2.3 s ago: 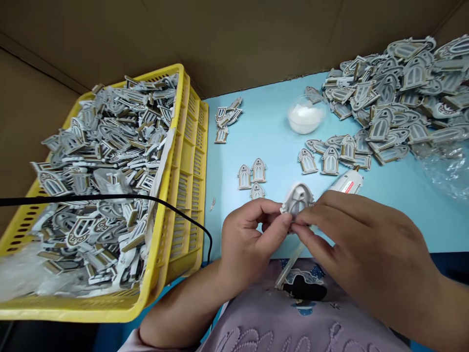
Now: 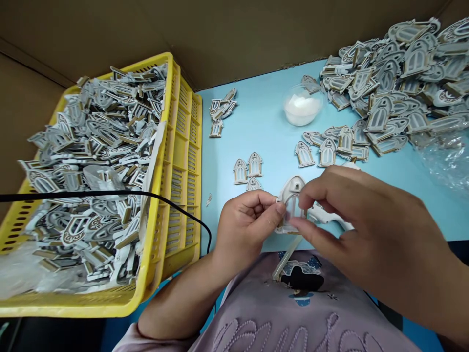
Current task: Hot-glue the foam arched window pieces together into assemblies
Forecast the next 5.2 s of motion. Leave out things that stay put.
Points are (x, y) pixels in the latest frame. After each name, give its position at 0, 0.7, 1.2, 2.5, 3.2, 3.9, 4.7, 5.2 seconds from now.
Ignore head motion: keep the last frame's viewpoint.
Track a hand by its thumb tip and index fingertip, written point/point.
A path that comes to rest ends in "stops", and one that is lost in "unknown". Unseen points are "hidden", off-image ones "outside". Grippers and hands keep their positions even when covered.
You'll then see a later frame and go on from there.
white and gold foam arched window piece: (292, 205) (293, 204) (295, 209) (301, 208) (302, 208) (301, 205) (331, 137) (341, 135)
left hand: (287, 203)/(283, 216) (288, 204)/(284, 217) (288, 205)/(282, 216) (308, 212)/(290, 221) (295, 204)/(288, 215) (291, 201)/(284, 213) (322, 136)/(323, 144) (325, 130)/(318, 126)
right hand: (302, 214)/(303, 210) (302, 214)/(305, 216) (315, 197)/(307, 203) (322, 225)/(315, 243) (334, 230)/(303, 229) unknown

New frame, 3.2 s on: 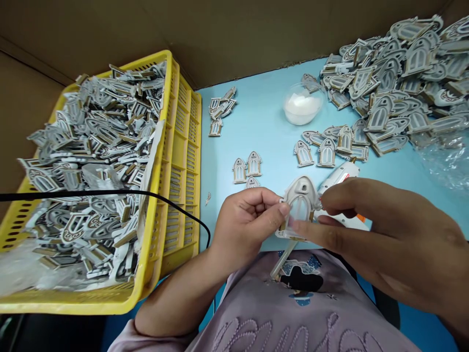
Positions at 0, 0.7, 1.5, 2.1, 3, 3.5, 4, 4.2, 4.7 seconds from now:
white and gold foam arched window piece: (299, 208) (298, 205) (330, 137) (341, 135) hidden hidden hidden hidden hidden
small bunch of foam window pieces: (331, 147) (331, 147) (331, 147) (331, 147) (351, 138) (351, 129) (355, 140) (353, 135) (348, 136)
left hand: (292, 204)/(285, 215) (288, 201)/(281, 213) (322, 135)/(323, 144) (325, 130)/(318, 125) (359, 118)/(349, 110) (360, 116)/(352, 93) (363, 144)/(360, 133) (364, 147)/(352, 111) (355, 145)/(358, 126)

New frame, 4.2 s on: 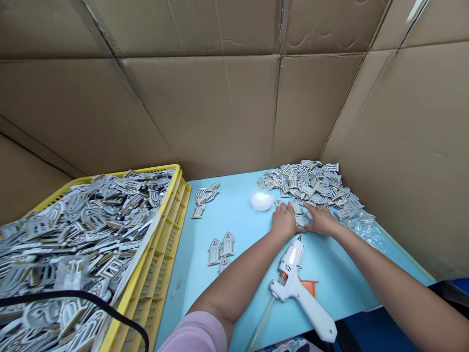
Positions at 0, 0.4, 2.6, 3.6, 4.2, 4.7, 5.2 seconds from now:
clear plastic bag: (366, 231) (366, 231) (366, 231) (345, 225) (386, 250) (367, 241) (367, 241)
left hand: (304, 226)/(292, 202) (298, 224)/(297, 211) unknown
right hand: (304, 220)/(305, 210) (296, 220)/(298, 213) (300, 210)/(303, 208) (340, 188)/(343, 183) (398, 209)/(405, 195) unknown

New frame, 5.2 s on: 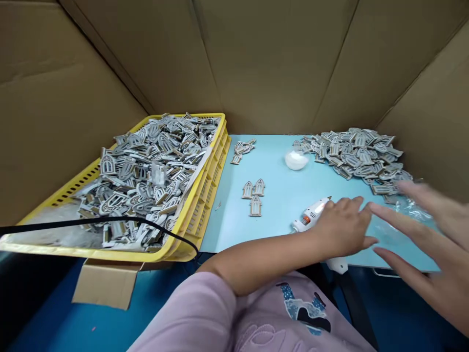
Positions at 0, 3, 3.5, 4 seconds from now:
white and gold foam arched window piece: (255, 206) (263, 220) stops
left hand: (377, 236)/(371, 205) (263, 230)/(259, 210) stops

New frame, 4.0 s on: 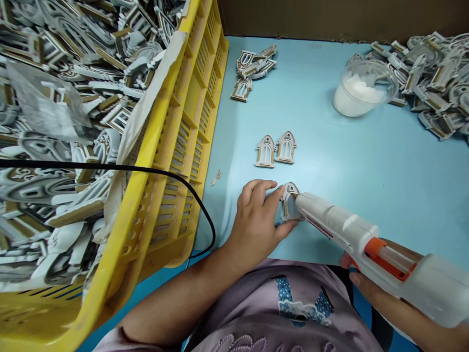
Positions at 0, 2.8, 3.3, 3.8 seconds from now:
white and gold foam arched window piece: (291, 202) (291, 214) stops
left hand: (294, 221)/(286, 190) (290, 239)/(295, 188) stops

